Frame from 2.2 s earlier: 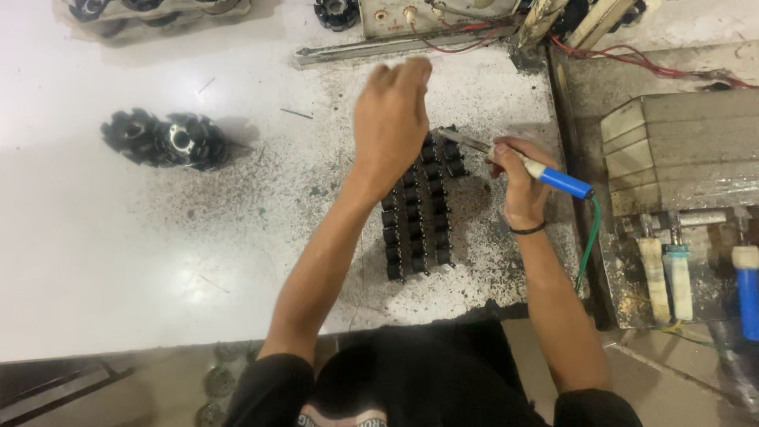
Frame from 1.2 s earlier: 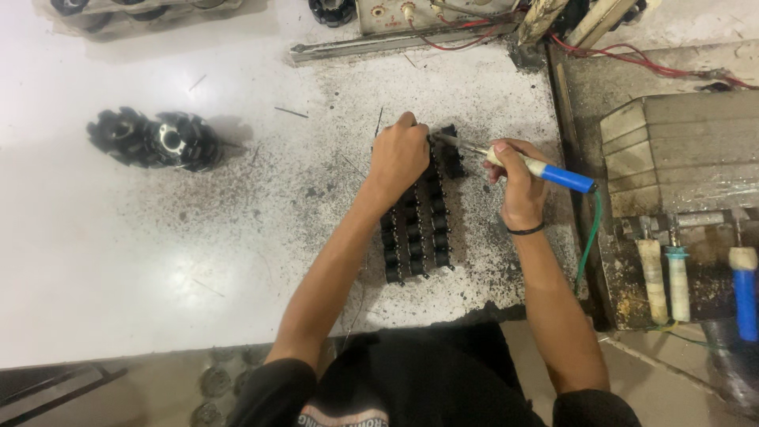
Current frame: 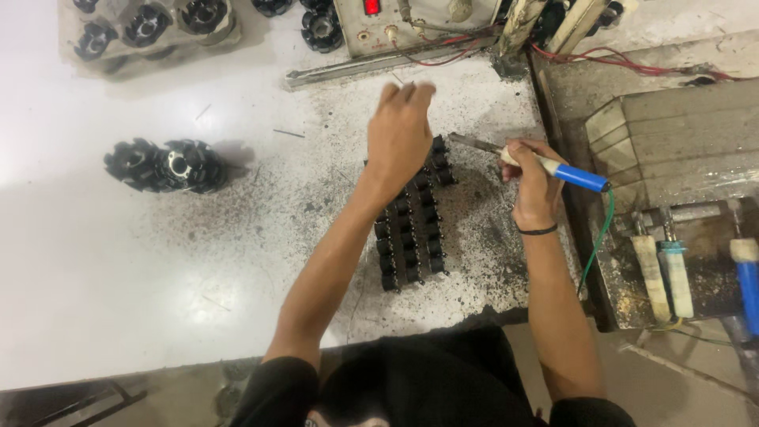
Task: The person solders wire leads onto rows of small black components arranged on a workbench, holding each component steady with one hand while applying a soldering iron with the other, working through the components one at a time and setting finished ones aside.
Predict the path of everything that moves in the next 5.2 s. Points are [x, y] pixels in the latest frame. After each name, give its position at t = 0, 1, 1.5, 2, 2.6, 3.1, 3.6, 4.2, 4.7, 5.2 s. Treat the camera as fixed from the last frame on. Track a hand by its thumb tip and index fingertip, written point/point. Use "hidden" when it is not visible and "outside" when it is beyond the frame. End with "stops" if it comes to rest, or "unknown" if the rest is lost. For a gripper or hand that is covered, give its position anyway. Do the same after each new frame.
long thin solder wire: hidden [370, 288] [371, 283] [374, 276] [382, 266] stops
left hand: [421, 107]/[432, 93] [440, 139]/[441, 141] [444, 144]/[439, 146] [437, 141]/[438, 143] [437, 158]/[440, 155] stops

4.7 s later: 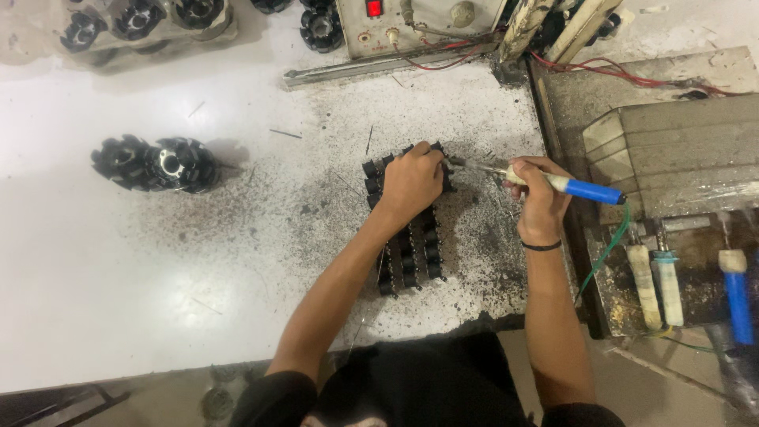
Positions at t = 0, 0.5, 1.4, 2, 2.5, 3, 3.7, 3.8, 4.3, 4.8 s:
soldering iron with blue and cream handle and green cord: [553, 181] [550, 181] [554, 208] [553, 209] [552, 210] [556, 211] [553, 209] [554, 209] [565, 246] [736, 302]
long thin solder wire: [379, 268] [380, 267] [378, 298] [379, 299] [378, 301] [379, 297] [381, 293] [381, 293] hidden hidden
left hand: [439, 165]/[438, 163] [438, 165]/[439, 160] [441, 189]/[445, 180] [444, 190]/[448, 180] [439, 190]/[444, 178] [441, 190]/[440, 187] [437, 185]/[441, 178] [439, 184]/[440, 181] [350, 208]/[354, 194] [356, 216]/[358, 213]
right hand: [520, 164]/[512, 164] [519, 164]/[512, 164] [526, 191]/[519, 187] [526, 191]/[519, 189] [528, 192]/[519, 188] [528, 193]/[522, 189] [527, 192]/[519, 188] [529, 192]/[521, 187] [550, 217]/[547, 209] outside/[720, 276]

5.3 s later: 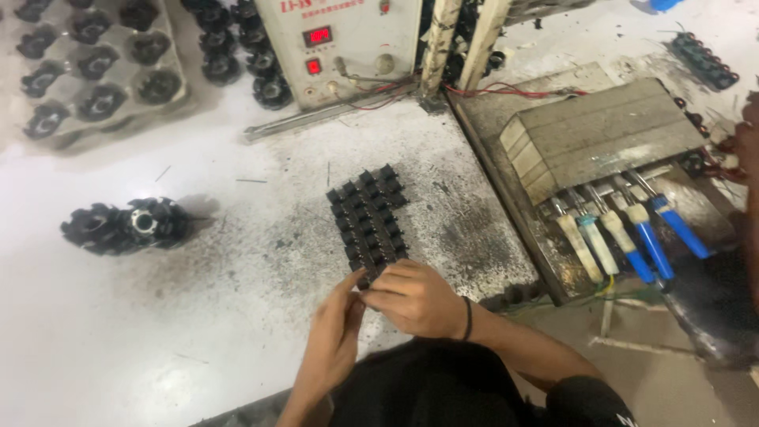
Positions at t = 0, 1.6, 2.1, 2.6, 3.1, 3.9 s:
left hand: [355, 307]/[359, 278] [229, 395]/[201, 390] unknown
right hand: [376, 304]/[371, 300] [586, 71]/[583, 72] [502, 96]/[509, 85] [467, 273]/[470, 261] [472, 271]/[473, 267] [473, 271]/[472, 267]

